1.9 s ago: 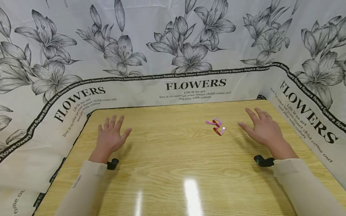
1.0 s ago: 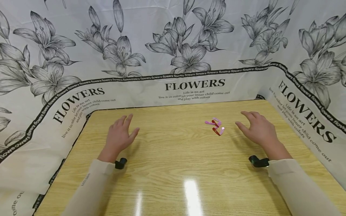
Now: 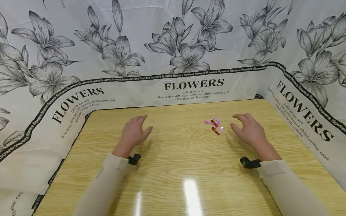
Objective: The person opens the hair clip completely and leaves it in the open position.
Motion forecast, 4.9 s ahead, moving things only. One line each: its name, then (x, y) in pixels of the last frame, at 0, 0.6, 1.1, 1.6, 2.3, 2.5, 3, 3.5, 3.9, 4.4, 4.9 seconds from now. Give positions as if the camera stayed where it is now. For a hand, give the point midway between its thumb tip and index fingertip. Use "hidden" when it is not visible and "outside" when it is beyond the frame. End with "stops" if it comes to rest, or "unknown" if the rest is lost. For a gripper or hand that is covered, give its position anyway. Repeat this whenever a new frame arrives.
left hand: (155, 121) (166, 122) (172, 123) (179, 123) (189, 125) (191, 125) (197, 128) (204, 129) (206, 129) (209, 127) (213, 127)
right hand: (237, 120) (234, 123) (233, 125) (231, 127) (228, 129) (228, 129) (226, 131) (226, 133) stops

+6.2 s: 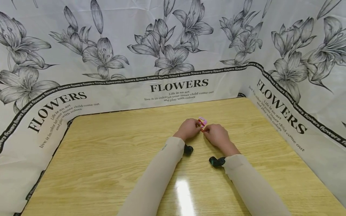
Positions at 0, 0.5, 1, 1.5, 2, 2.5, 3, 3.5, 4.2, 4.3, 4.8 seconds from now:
red snap hair clip: (202, 130) (203, 130) (202, 131) (200, 131) (196, 129) (190, 131) (185, 130) (180, 129) (173, 132) (171, 132) (168, 136)
left hand: (205, 127) (206, 127) (204, 129) (201, 129) (198, 128) (192, 129) (187, 128) (182, 128) (174, 131) (173, 132) (169, 134)
right hand: (209, 132) (210, 132) (211, 133) (209, 132) (205, 130) (199, 132) (194, 131) (190, 130) (183, 132) (182, 132) (178, 135)

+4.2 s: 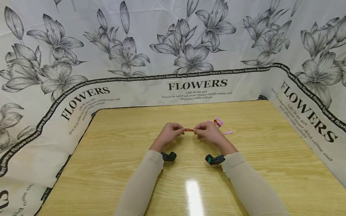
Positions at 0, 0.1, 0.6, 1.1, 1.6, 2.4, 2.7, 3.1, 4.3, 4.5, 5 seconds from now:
red snap hair clip: (189, 130) (187, 130) (183, 133) (183, 134) (183, 135) (183, 136) (183, 136) (183, 137) (182, 139) stops
left hand: (190, 129) (189, 130) (185, 132) (185, 134) (184, 134) (184, 135) (184, 135) (184, 136) (184, 138) (184, 138) (184, 141)
right hand: (199, 131) (197, 131) (194, 133) (193, 135) (193, 135) (193, 136) (193, 136) (193, 136) (192, 138) stops

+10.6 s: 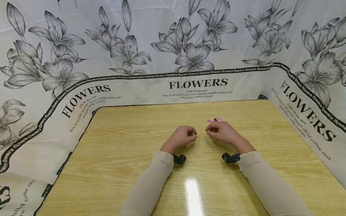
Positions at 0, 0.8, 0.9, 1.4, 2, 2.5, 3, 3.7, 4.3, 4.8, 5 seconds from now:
left hand: (202, 136) (208, 133) (209, 133) (212, 133) (218, 133) (222, 134) (226, 134) (228, 134) stops
right hand: (212, 132) (221, 130) (222, 131) (227, 130) (230, 129) (233, 129) (234, 129) (234, 130) stops

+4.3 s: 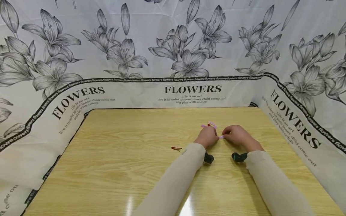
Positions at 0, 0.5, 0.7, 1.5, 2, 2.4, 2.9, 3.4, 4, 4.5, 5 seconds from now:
pink snap hair clip: (221, 137) (221, 137) (221, 137) (221, 137) (220, 136) (217, 134) (213, 130) (206, 128) (197, 128) (189, 129) (183, 130)
left hand: (222, 137) (222, 138) (222, 138) (222, 138) (220, 137) (218, 133) (213, 131) (207, 128) (198, 129) (190, 129) (183, 130)
right hand: (228, 135) (229, 136) (229, 137) (228, 137) (228, 135) (226, 133) (221, 131) (215, 129) (206, 128) (198, 130) (192, 130)

